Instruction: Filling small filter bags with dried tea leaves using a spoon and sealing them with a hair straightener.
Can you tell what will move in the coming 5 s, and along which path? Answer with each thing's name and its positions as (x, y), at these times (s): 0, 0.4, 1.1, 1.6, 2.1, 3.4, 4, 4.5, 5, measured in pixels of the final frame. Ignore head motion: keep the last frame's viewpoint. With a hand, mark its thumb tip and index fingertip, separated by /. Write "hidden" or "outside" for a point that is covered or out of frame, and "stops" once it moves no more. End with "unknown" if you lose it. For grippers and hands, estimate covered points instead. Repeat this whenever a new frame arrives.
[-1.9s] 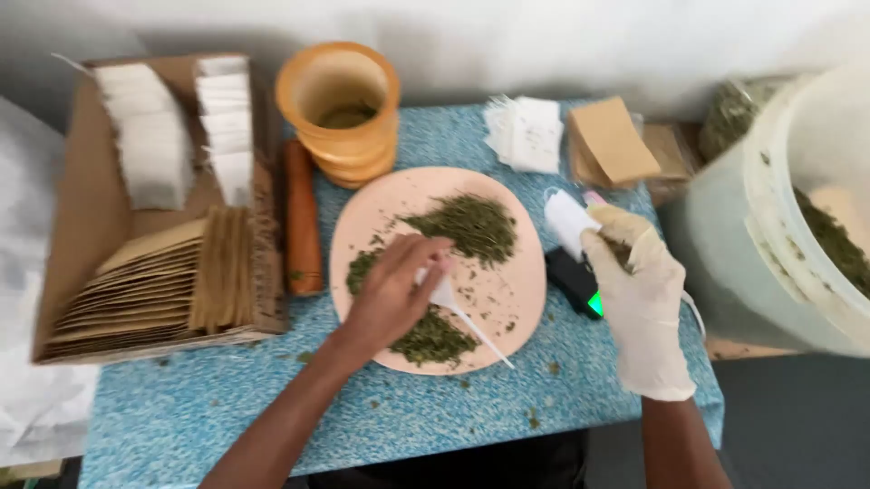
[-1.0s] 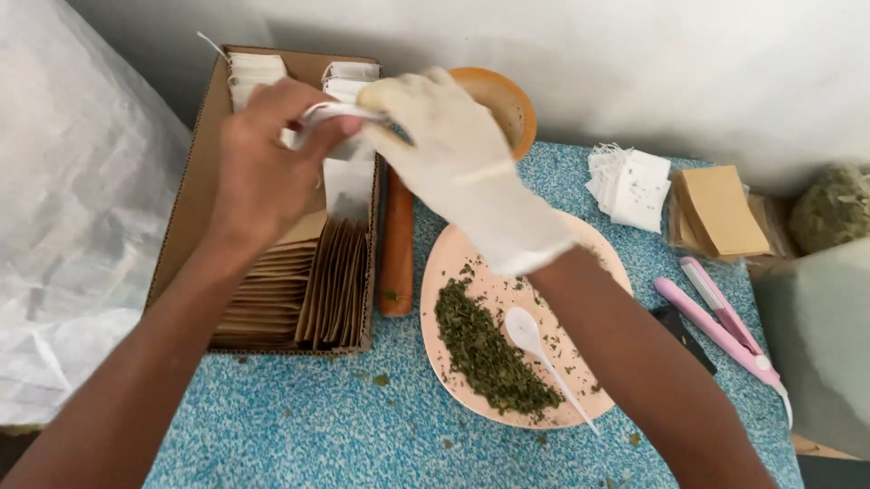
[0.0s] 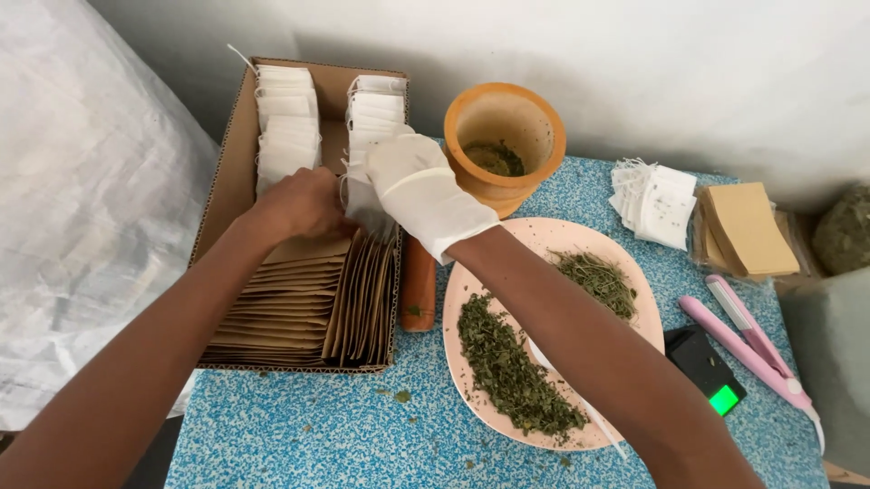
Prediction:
white drawstring filter bag: (667, 206) (667, 206) (667, 206) (667, 206) (667, 206) (676, 210) (595, 308) (592, 327) (594, 333)
left hand: (355, 227)/(335, 220) (352, 210)/(339, 209) (356, 214)/(346, 213) (362, 209)/(329, 190) (481, 271)/(473, 255) (617, 240)/(635, 234) (580, 315)/(566, 304) (571, 314)/(562, 328) (571, 323)/(562, 340)
right hand: (379, 172)/(388, 176) (377, 158)/(377, 155) (372, 146)/(385, 154) (365, 168)/(380, 138) (489, 260)/(504, 246) (715, 217)/(714, 214) (625, 302)/(612, 306) (612, 319)/(606, 327) (612, 309)/(601, 297)

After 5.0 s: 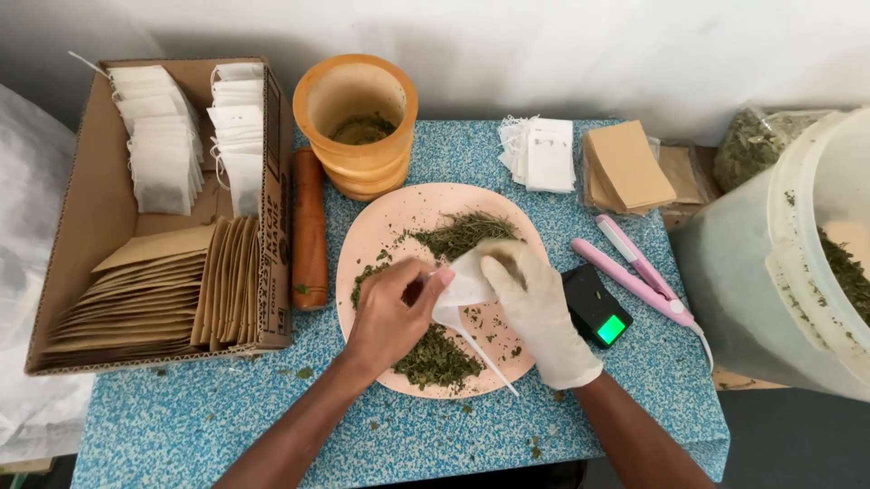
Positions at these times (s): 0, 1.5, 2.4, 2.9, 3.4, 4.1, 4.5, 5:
white drawstring filter bag: (465, 280) (451, 290) (452, 284) (452, 289) (449, 285) (452, 281) (452, 269) (448, 273)
left hand: (442, 274)/(440, 292) (457, 292)/(447, 286) (450, 291)/(449, 289) (440, 288)/(463, 285) (431, 279)/(463, 279) (447, 285)/(449, 258) (440, 281)/(441, 235) (437, 268)/(439, 248)
right hand: (484, 256)/(480, 247) (476, 279)/(468, 270) (470, 285)/(476, 272) (464, 296)/(462, 279) (466, 295)/(464, 287) (471, 287)/(469, 277) (472, 277)/(473, 264) (475, 286)/(465, 270)

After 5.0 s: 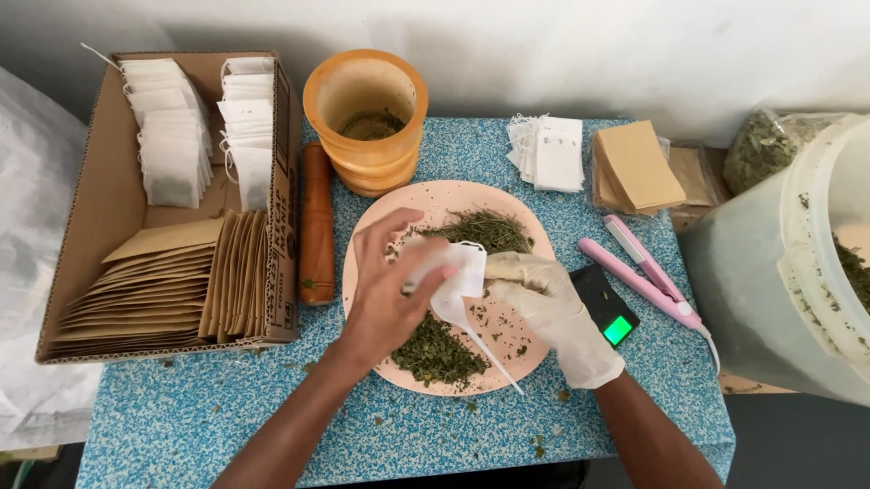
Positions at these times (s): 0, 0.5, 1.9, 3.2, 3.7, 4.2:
white drawstring filter bag: (457, 270) (459, 279) (465, 290) (464, 289) (466, 288) (461, 279)
left hand: (446, 266)/(448, 245) (454, 272)/(458, 272) (448, 289)/(471, 287) (489, 318)/(474, 259) (487, 327)/(472, 259) (473, 308)/(463, 260)
right hand: (483, 284)/(473, 268) (478, 285)/(467, 267) (483, 284)/(478, 273) (473, 292)/(475, 264) (481, 296)/(477, 267) (490, 271)/(485, 254)

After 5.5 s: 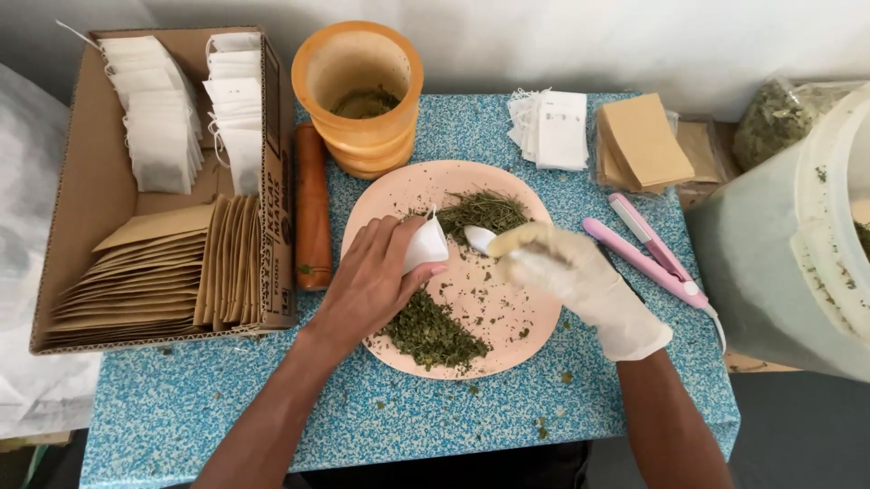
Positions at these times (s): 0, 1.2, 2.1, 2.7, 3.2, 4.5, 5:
white drawstring filter bag: (426, 246) (428, 246) (441, 258) (445, 260) (440, 257) (431, 245) (431, 246)
white plastic spoon: (514, 254) (490, 279) (531, 231) (516, 233) (521, 251) (466, 307) (486, 290)
left hand: (443, 268)/(426, 222) (447, 269)/(431, 220) (453, 285)/(450, 230) (457, 291)/(449, 232) (455, 287)/(444, 228) (448, 274)/(436, 221) (449, 274)/(435, 218)
right hand: (508, 260)/(489, 254) (478, 268)/(477, 284) (547, 211)/(521, 221) (511, 230)/(494, 233) (513, 240)/(506, 255) (467, 287)/(453, 304) (494, 268)/(478, 281)

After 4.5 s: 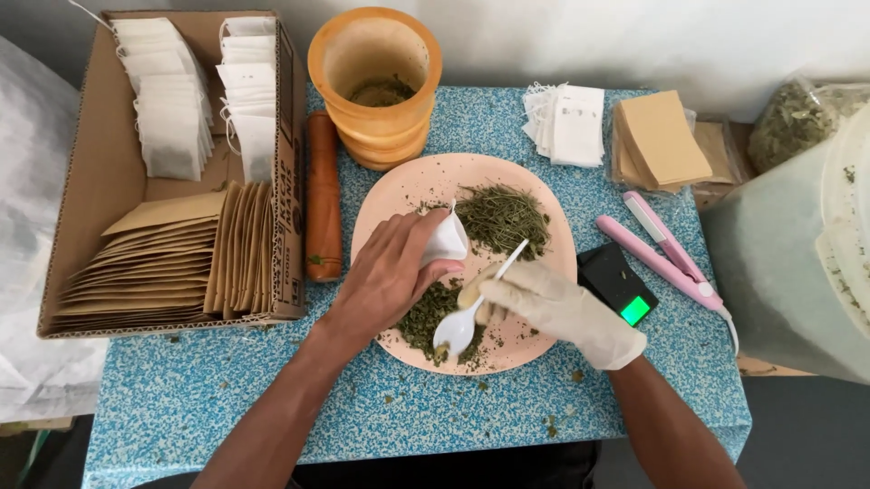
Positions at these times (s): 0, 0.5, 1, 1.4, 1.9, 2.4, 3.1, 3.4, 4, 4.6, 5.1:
white drawstring filter bag: (444, 239) (444, 240) (444, 241) (444, 241) (451, 252) (455, 257) (451, 252) (444, 245) (441, 238) (446, 247) (450, 250)
white plastic spoon: (477, 303) (497, 286) (527, 280) (501, 281) (530, 260) (547, 228) (513, 264) (546, 232) (499, 252) (504, 253) (549, 218)
left hand: (461, 268)/(450, 215) (462, 268)/(449, 212) (462, 270)/(449, 212) (462, 269)/(449, 214) (468, 282)/(459, 224) (472, 286)/(469, 229) (467, 280)/(458, 224) (460, 266)/(450, 218) (459, 265)/(448, 213) (463, 271)/(454, 217) (461, 277)/(456, 221)
right hand: (479, 282)/(463, 299) (506, 264)/(489, 277) (524, 248)/(519, 273) (498, 261)/(493, 284) (540, 227)/(518, 253) (569, 207)/(540, 217) (510, 256)/(504, 243) (561, 219)/(534, 229) (506, 233)/(487, 254) (511, 225)/(491, 249) (572, 194)/(544, 212)

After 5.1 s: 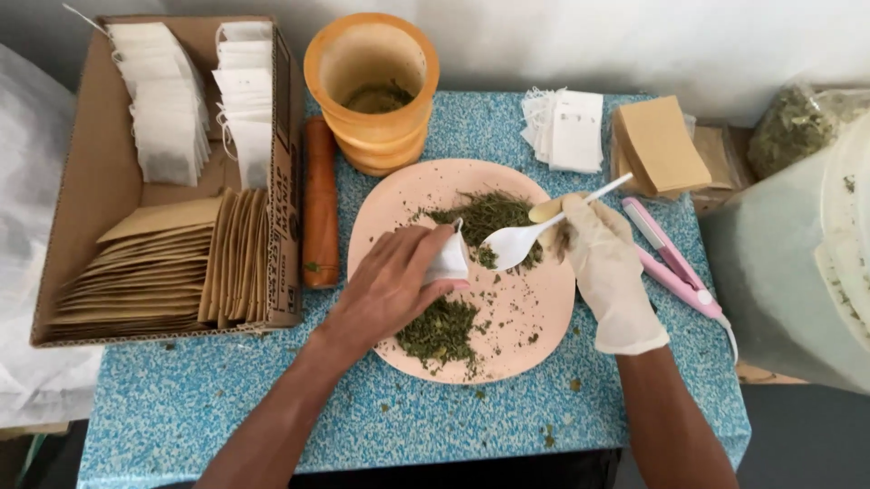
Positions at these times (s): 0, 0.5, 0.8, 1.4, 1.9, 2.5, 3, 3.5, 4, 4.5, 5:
white drawstring filter bag: (447, 258) (452, 262) (439, 249) (437, 240) (436, 244) (442, 249) (438, 252) (445, 261) (451, 260) (442, 245) (454, 256)
white plastic spoon: (546, 225) (525, 281) (545, 240) (479, 264) (496, 252) (528, 240) (517, 267) (555, 241) (540, 266) (512, 304) (502, 322)
left hand: (459, 285)/(453, 229) (469, 292)/(453, 233) (452, 271)/(437, 222) (444, 261)/(429, 203) (452, 264)/(444, 212) (457, 271)/(449, 219) (453, 274)/(442, 217) (456, 286)/(458, 226) (459, 284)/(457, 228) (451, 265)/(438, 219) (465, 274)/(453, 227)
right hand: (570, 201)/(542, 219) (529, 284)/(508, 271) (560, 230)/(532, 223) (478, 247)/(459, 269) (504, 229)/(486, 255) (544, 215)/(519, 233) (526, 243)/(509, 264) (572, 229)/(548, 234) (548, 256)/(523, 254) (529, 323)/(526, 300) (555, 303)/(533, 282)

